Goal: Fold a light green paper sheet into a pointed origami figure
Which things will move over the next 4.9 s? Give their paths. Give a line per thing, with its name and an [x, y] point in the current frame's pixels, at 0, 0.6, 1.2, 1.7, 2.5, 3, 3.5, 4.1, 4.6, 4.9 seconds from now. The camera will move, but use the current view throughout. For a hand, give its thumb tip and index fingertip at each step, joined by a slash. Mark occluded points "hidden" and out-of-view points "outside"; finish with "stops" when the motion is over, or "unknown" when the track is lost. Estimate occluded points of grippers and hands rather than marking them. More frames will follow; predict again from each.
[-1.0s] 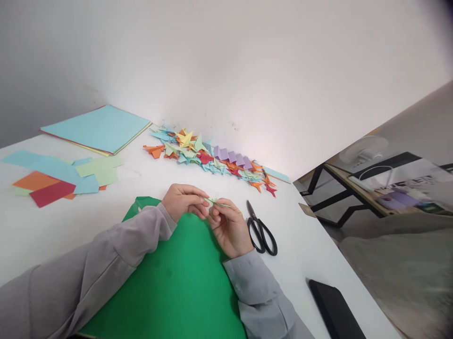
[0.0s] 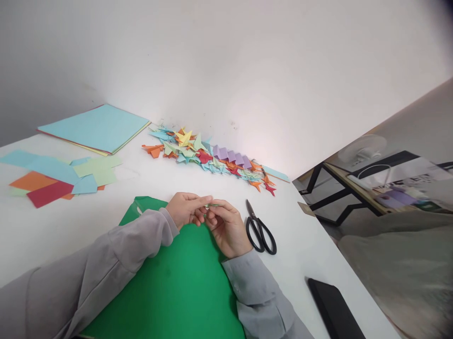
left hand: [217, 197]/[208, 209] [204, 201]/[206, 198] [203, 201]/[207, 199] [206, 192]/[207, 197] [216, 202]/[207, 207] [216, 207]/[209, 206] [216, 208]/[208, 204] [215, 206]/[207, 203] [216, 204]/[207, 194] [213, 197]/[204, 198]

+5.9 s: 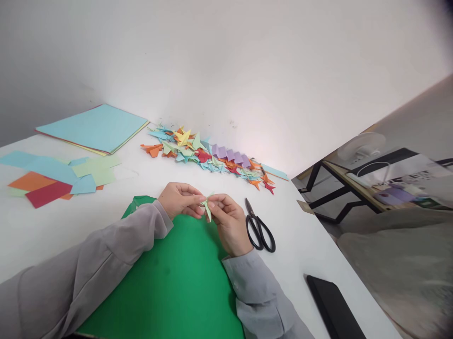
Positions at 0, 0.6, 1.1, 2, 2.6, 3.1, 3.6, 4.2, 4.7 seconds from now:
left hand: [210, 196]/[203, 197] [209, 203]/[202, 207] [208, 204]/[202, 204] [207, 197]/[201, 207] [208, 197]/[201, 202] [209, 201]/[203, 203] [209, 198]/[205, 199] [203, 197]/[203, 193] [200, 196]/[202, 192]
right hand: [209, 202]/[210, 201] [206, 202]/[206, 204] [204, 206]/[205, 203] [208, 204]/[209, 202] [204, 202]/[215, 195] [200, 205]/[205, 213] [205, 204]/[210, 211] [206, 203]/[208, 206] [204, 203]/[204, 202]

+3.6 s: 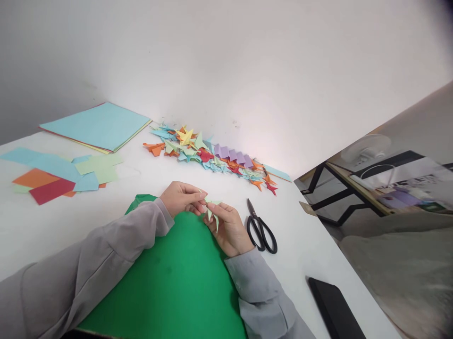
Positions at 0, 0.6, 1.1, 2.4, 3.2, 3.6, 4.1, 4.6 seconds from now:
left hand: [211, 197]/[207, 199] [206, 196]/[205, 192] [202, 195]/[204, 191] [208, 194]/[204, 200] [208, 194]/[203, 202] [207, 192]/[203, 202] [212, 195]/[203, 204] [211, 198]/[201, 203]
right hand: [207, 203]/[212, 210] [208, 202]/[210, 205] [206, 203]/[206, 201] [207, 202]/[206, 202] [206, 203]/[206, 203] [206, 203]/[208, 205] [205, 204]/[209, 208] [206, 200]/[207, 211]

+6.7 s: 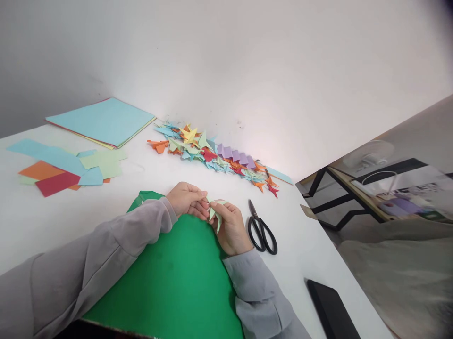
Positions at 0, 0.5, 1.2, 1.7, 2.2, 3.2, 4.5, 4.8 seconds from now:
light green origami figure: [214, 210] [215, 209] [213, 209] [206, 200] [210, 201] [206, 201] [209, 202] [210, 204]
left hand: [213, 193]/[207, 204] [207, 185]/[207, 203] [216, 197]/[205, 203] [216, 195]/[205, 197] [214, 196]/[204, 204] [218, 204]/[208, 210] [219, 203]/[207, 208] [217, 197]/[207, 204]

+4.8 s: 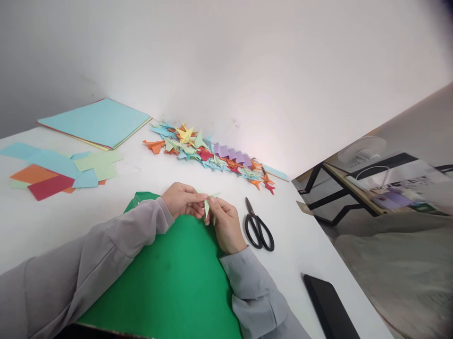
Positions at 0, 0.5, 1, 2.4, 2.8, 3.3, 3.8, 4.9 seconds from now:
light green origami figure: [207, 203] [205, 205] [207, 199] [206, 198] [204, 198] [200, 198] stops
left hand: [213, 196]/[203, 204] [207, 188]/[201, 198] [199, 173]/[200, 189] [201, 196]/[203, 202] [196, 196]/[202, 199] [191, 195]/[197, 186] [188, 191]/[199, 186] [204, 203]/[207, 191]
right hand: [210, 196]/[207, 215] [207, 197]/[208, 214] [208, 196]/[208, 213] [207, 200]/[205, 203] [205, 201]/[203, 203] [202, 200]/[199, 201] [202, 199]/[198, 199] [207, 201]/[203, 199]

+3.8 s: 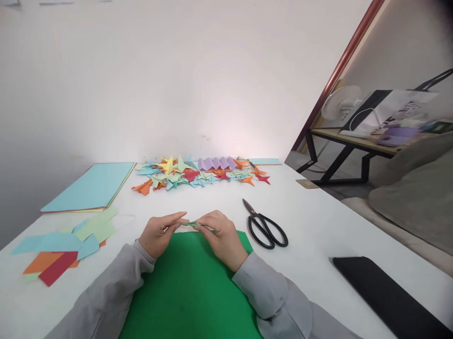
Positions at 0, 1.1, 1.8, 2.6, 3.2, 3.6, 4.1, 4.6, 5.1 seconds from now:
left hand: [180, 223]/[189, 214] [195, 230]/[198, 216] [189, 230]/[194, 220] [189, 231]/[193, 227] [192, 229]/[194, 228] [193, 225]/[193, 228] [195, 228]/[194, 231] stops
right hand: [196, 225]/[192, 226] [199, 226]/[193, 227] [197, 227]/[191, 226] [195, 234]/[192, 229] [196, 224]/[194, 231] [194, 226]/[194, 230] [192, 226]/[195, 232] [194, 223]/[201, 213] [194, 222]/[199, 217]

